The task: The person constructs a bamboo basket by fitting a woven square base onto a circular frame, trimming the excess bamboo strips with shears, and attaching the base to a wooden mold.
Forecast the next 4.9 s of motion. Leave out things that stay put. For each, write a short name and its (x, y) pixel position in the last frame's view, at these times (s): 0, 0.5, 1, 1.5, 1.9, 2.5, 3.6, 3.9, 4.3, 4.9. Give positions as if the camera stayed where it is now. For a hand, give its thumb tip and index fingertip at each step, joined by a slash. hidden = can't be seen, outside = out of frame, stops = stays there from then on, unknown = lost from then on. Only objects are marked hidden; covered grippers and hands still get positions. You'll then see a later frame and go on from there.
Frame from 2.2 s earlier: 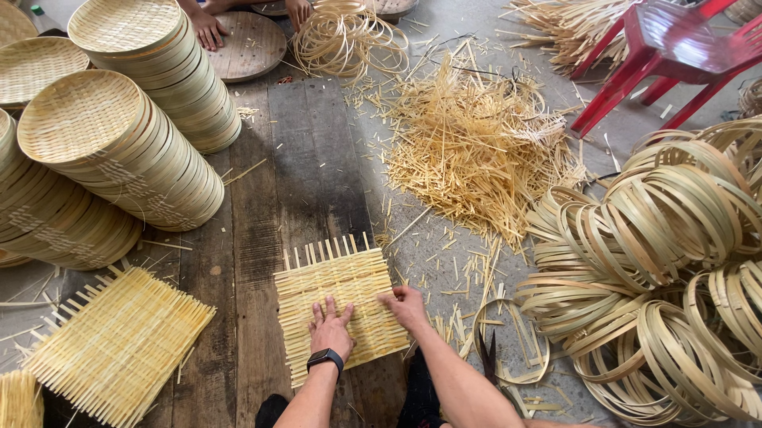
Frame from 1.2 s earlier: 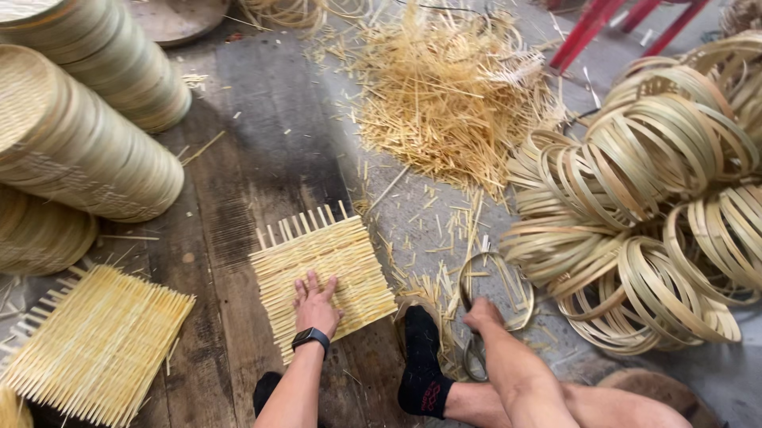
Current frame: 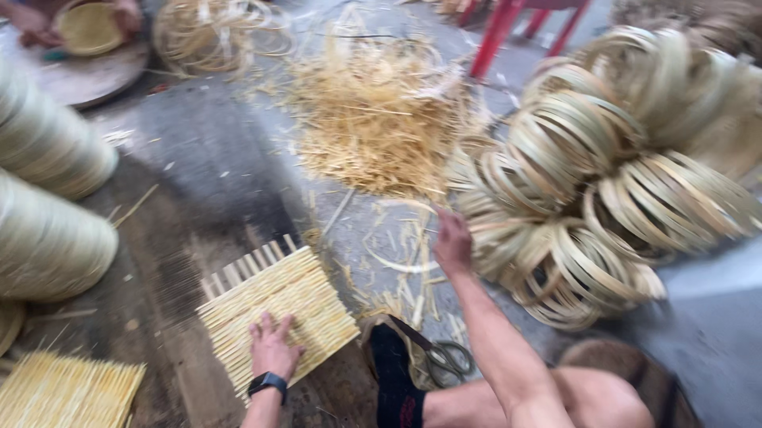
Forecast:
woven bamboo mat (basket base): (277, 321) (282, 314) (282, 314) (282, 314) (282, 314) (282, 314) (282, 314) (282, 314) (282, 314) (302, 320)
thin curved bamboo strip: (401, 235) (308, 289) (320, 310) (325, 318) (332, 327) (239, 195) (256, 205) (364, 95) (396, 127) (396, 127)
shears with pale silver handles: hidden (634, 400) (634, 400) (634, 400) (634, 400) (634, 400) (634, 400) (634, 400) outside outside
left hand: (303, 348)/(290, 317) (230, 288)/(248, 283) (248, 318)/(259, 311) (263, 325)/(265, 317) (196, 327)/(219, 326) (249, 328)/(259, 324) (223, 252)/(214, 251) (290, 180)/(267, 168) (272, 241)/(254, 221) (310, 358)/(299, 330)
right hand: (444, 227)/(437, 211) (337, 250)/(332, 239) (362, 264)/(352, 267) (349, 282)/(345, 286) (412, 202)/(403, 209) (561, 123)/(549, 128) (501, 386)/(501, 382) (490, 365)/(489, 361) outside (602, 415)/(621, 416)

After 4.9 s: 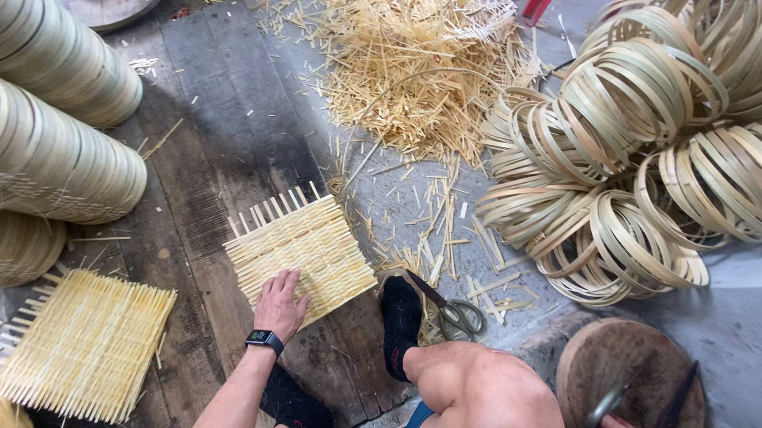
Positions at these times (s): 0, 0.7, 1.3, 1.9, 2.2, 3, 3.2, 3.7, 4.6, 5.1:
woven bamboo mat (basket base): (300, 262) (288, 253) (290, 253) (289, 252) (290, 255) (285, 245) (286, 243) (288, 247) (294, 247) (299, 262)
bamboo hoop frame: hidden hidden hidden hidden hidden hidden hidden hidden (755, 162) (615, 226)
shears with pale silver handles: (613, 402) (619, 271) (672, 245) (667, 227) (651, 225) (619, 337) (607, 345) (622, 359) stops
left hand: (308, 298)/(297, 271) (298, 291)/(291, 267) (299, 295)/(288, 271) (300, 300)/(289, 278) (301, 299)/(289, 276) (298, 288)/(284, 264) (298, 288)/(286, 263) (301, 295)/(290, 272) (310, 287)/(297, 261) (323, 209)/(332, 204)
right hand: (588, 366)/(606, 367) (596, 266)/(595, 281) (655, 256)/(691, 275) (639, 227)/(668, 244) (632, 231)/(669, 240) (586, 349)/(608, 370) (597, 348)/(619, 362) (718, 137)/outside (686, 188)/(680, 189) (488, 272)/(495, 262)

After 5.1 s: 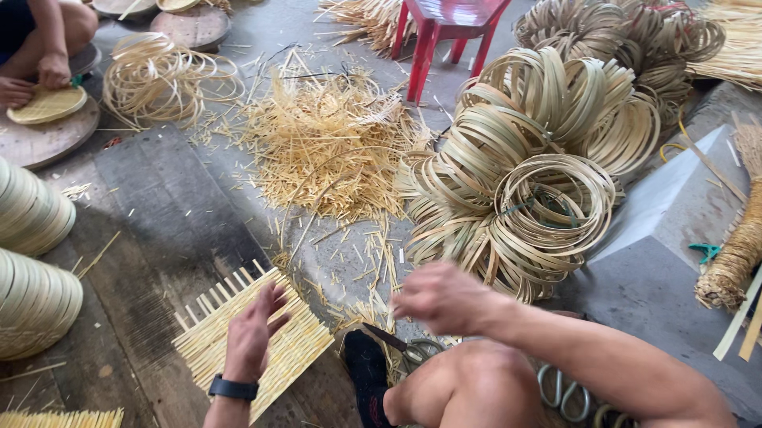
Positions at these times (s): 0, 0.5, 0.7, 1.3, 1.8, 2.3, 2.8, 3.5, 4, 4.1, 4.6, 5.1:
bamboo hoop frame: (489, 260) (341, 363) (340, 369) (346, 382) (342, 384) (235, 293) (243, 313) (261, 356) (265, 361) stops
left hand: (263, 294)/(273, 289) (261, 322)/(279, 310) (253, 330)/(282, 325) (257, 336)/(281, 329) (229, 323)/(254, 364) (143, 324)/(169, 324) (166, 315)/(177, 330) (212, 388)/(207, 390) (216, 399)/(212, 398) (215, 397)/(209, 397) (224, 398)/(216, 400) (225, 401)/(217, 404)
right hand: (392, 314)/(399, 306) (286, 313)/(289, 299) (288, 309)/(293, 300) (279, 350)/(274, 334) (268, 354)/(263, 351) (301, 250)/(289, 269) (283, 255)/(285, 277) (293, 316)/(296, 310) (299, 325)/(302, 317) stops

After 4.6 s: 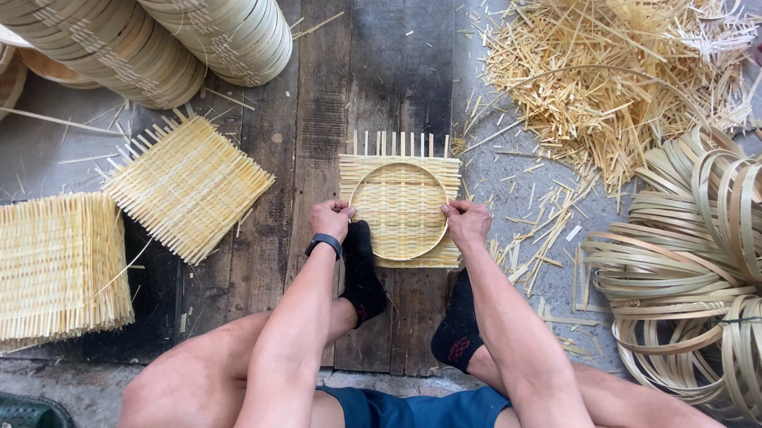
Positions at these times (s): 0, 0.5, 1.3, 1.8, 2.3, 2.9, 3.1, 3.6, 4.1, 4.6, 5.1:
woven bamboo mat (basket base): (400, 210) (400, 210) (409, 170) (400, 200) (441, 162) (406, 197) (420, 187) (409, 202) (421, 199) stops
bamboo hoop frame: (399, 212) (399, 215) (403, 202) (396, 221) (417, 174) (389, 206) (400, 201) (398, 218) (408, 219) stops
shears with dark green-grey handles: (501, 302) (501, 302) (501, 302) (501, 302) (501, 302) (497, 312) (516, 296) (457, 221) (464, 223) (467, 224) (459, 217)
round wooden mold with handle: hidden hidden hidden hidden hidden (391, 200) (402, 200) (400, 216) (411, 217) stops
left hand: (352, 210)/(346, 207) (351, 213)/(345, 210) (398, 160)/(398, 165) (394, 163)/(386, 175) (404, 186)/(398, 169) (414, 207)/(364, 182) (415, 225)/(410, 191) (415, 238)/(408, 207) (422, 241)/(407, 184) (419, 247)/(418, 190) (409, 251)/(424, 194)
right hand: (444, 206)/(452, 201) (444, 210)/(451, 204) (383, 248)/(380, 209) (409, 168)/(413, 181) (582, 225)/(586, 234) (498, 335)/(511, 330) (499, 310)/(505, 312) (442, 241)/(451, 254) (472, 229)/(487, 230) (478, 228)/(484, 227) (460, 230)/(483, 223)

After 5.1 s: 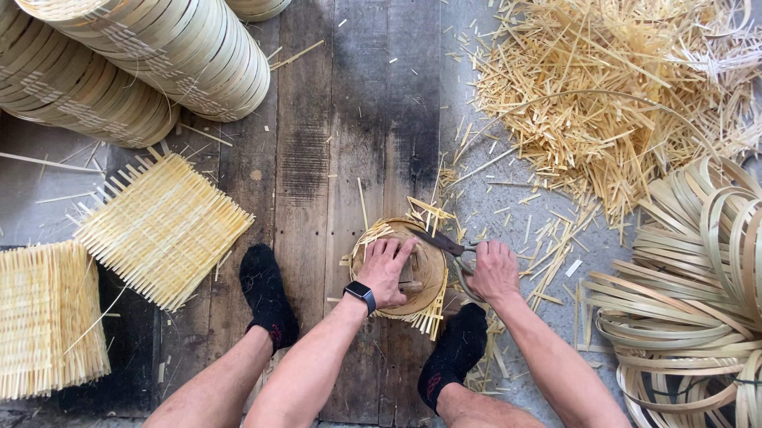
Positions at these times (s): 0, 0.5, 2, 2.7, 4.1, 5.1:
shears with dark green-grey handles: (460, 252) (459, 251) (454, 243) (462, 256) (466, 258) (522, 242)
left hand: (401, 297)/(415, 238) (414, 293)/(405, 236) (414, 293)/(423, 254) (408, 301)/(417, 243) (422, 288)/(415, 241) (416, 266)/(390, 241)
right hand: (461, 266)/(486, 258) (463, 269)/(485, 254) (458, 265)/(481, 250) (470, 264)/(489, 265) (477, 263)/(488, 261) (497, 260)/(505, 271)

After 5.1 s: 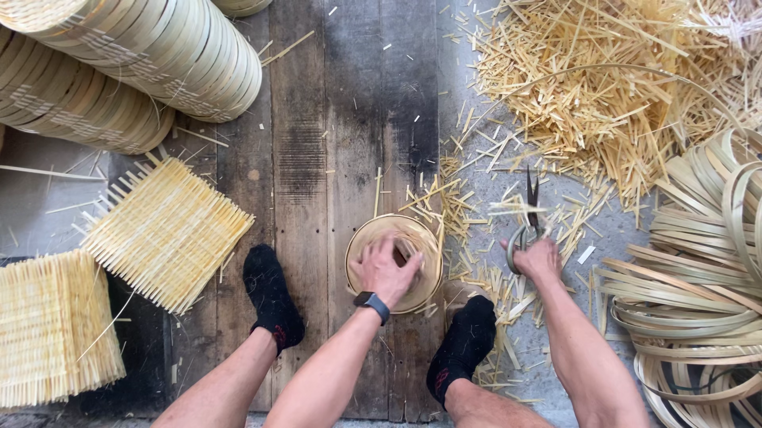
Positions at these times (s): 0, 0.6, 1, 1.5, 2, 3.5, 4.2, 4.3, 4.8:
woven bamboo mat (basket base): (394, 263) (403, 269) (399, 268) (397, 266) (392, 257) (359, 54) outside stops
bamboo hoop frame: (394, 263) (403, 269) (399, 268) (397, 266) (392, 257) (359, 54) outside stops
round wooden mold with handle: (395, 260) (400, 273) (399, 271) (401, 258) (399, 254) (441, 275) (394, 253) (391, 254) (399, 255)
left hand: (418, 257)/(391, 231) (409, 221)/(401, 220) (358, 247)/(353, 249) (353, 267)/(357, 265) (374, 287)/(378, 285) (351, 169)/(349, 167) (254, 239)/(237, 220) (226, 253)/(196, 231) (215, 256)/(205, 242)
right hand: (505, 245)/(514, 256) (441, 256)/(444, 258) (442, 278)/(446, 281) (448, 275)/(442, 276) (432, 274)/(457, 259) (437, 304)/(468, 243) (432, 269)/(431, 261) (429, 269)/(424, 267) (442, 279)/(434, 291)

